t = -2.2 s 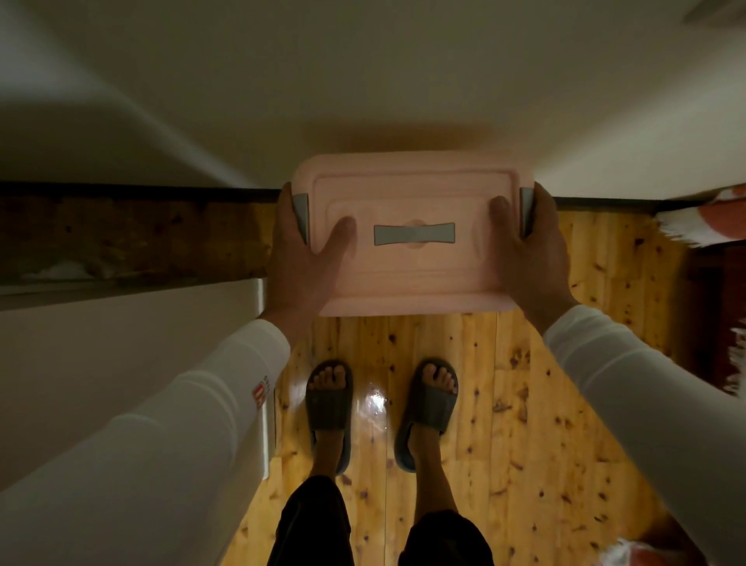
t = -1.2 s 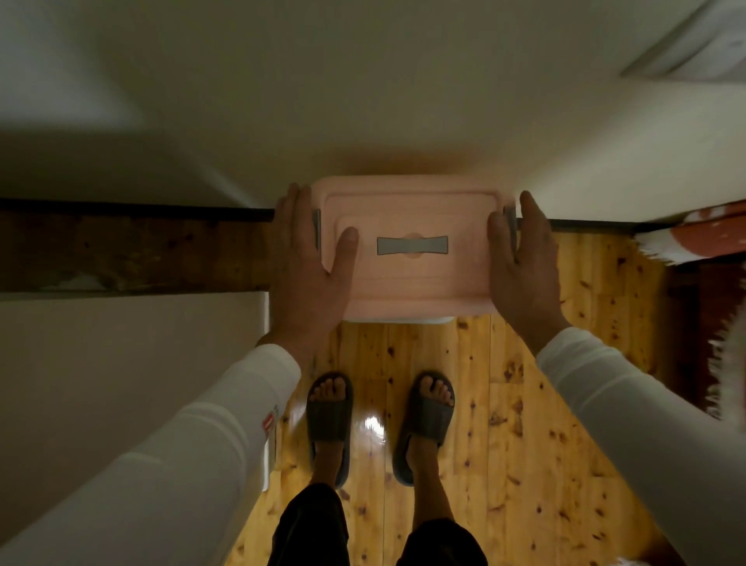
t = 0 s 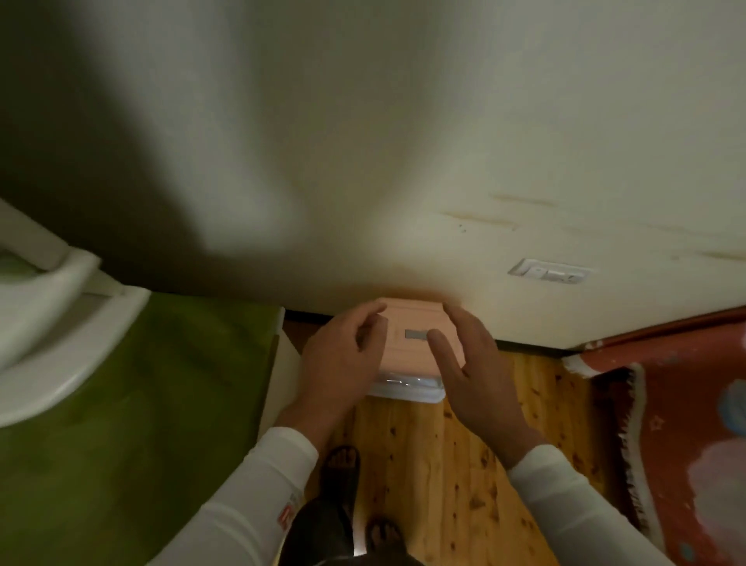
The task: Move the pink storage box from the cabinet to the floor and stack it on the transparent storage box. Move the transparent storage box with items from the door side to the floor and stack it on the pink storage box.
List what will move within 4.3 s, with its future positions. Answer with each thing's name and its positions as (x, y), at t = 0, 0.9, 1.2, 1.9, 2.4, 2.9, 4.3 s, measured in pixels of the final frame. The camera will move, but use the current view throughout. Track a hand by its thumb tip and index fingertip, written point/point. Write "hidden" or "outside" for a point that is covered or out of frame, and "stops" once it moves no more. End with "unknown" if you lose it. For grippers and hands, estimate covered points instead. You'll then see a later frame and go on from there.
left hand: (380, 319)/(383, 302) outside unknown
right hand: (437, 333)/(444, 299) outside unknown

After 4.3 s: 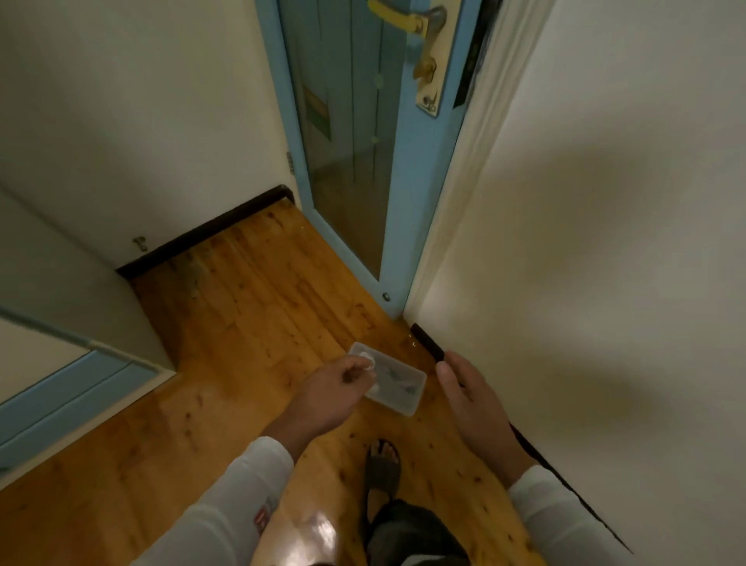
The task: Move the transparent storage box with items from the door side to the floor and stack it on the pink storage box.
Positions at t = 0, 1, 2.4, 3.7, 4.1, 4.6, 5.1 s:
transparent storage box with white cable and grey cloth: (388, 379) (388, 379) (383, 378) (399, 373) (416, 371) (489, 333) (581, 346)
left hand: (371, 365)/(372, 355) (357, 355)/(349, 336) (364, 360)/(353, 353) (374, 346)/(362, 342) (388, 335)/(376, 330) (458, 282)/(435, 273) (545, 275)/(524, 257)
right hand: (440, 364)/(443, 347) (410, 361)/(419, 361) (409, 376)/(416, 388) (436, 368)/(443, 386) (465, 365)/(470, 388) (563, 336)/(560, 365) (705, 370)/(681, 409)

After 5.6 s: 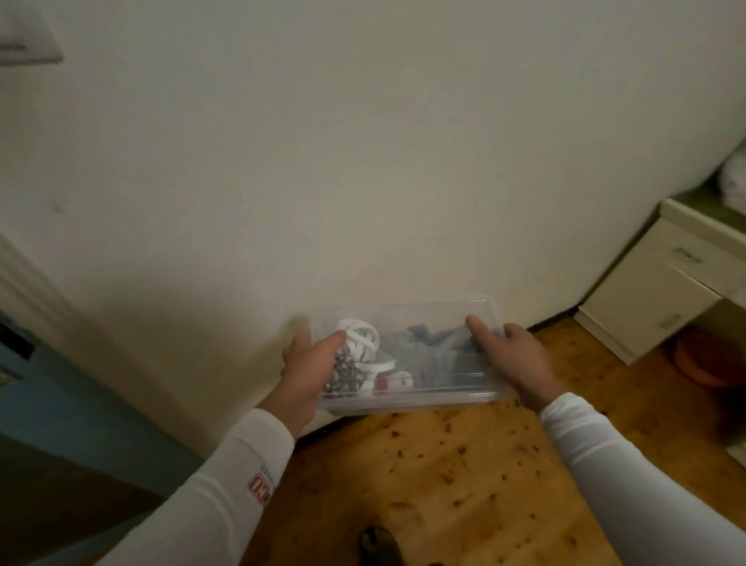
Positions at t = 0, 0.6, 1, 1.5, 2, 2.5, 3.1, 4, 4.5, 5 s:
transparent storage box with white cable and grey cloth: (408, 356) (699, 450) outside outside outside outside outside outside outside outside
left hand: (342, 331)/(322, 331) (626, 372)/(595, 363) outside outside outside outside outside outside outside outside
right hand: (470, 316)/(483, 338) outside outside outside outside outside unknown

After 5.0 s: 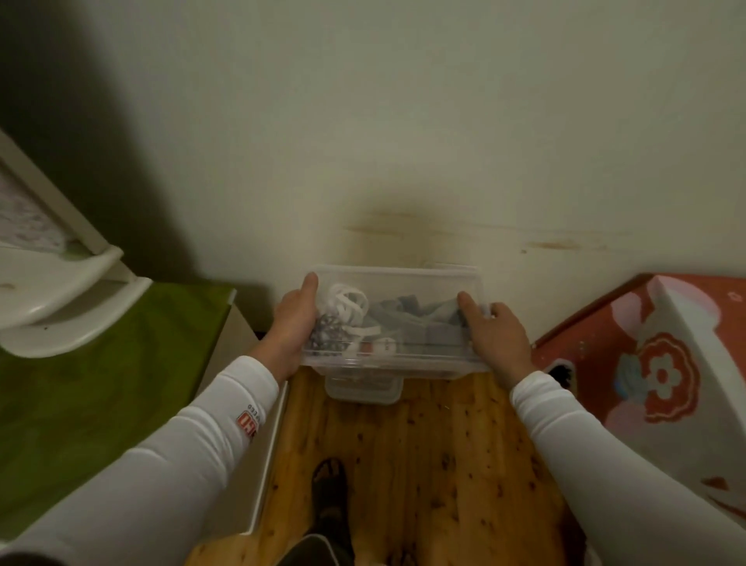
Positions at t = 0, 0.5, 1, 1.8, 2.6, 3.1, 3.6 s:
transparent storage box with white cable and grey cloth: (394, 321) (366, 280) (365, 292) (368, 307) stops
left hand: (312, 274)/(329, 298) (299, 242)/(314, 260) (311, 264)/(320, 277) (322, 284)/(332, 293) (326, 287)/(315, 290) (330, 290)/(312, 287) (335, 293)/(321, 282)
right hand: (461, 292)/(470, 315) (417, 255)/(428, 278) (407, 270)/(415, 288) (406, 295)/(412, 305) (405, 297)/(419, 298) (404, 295)/(424, 294) (407, 295)/(425, 292)

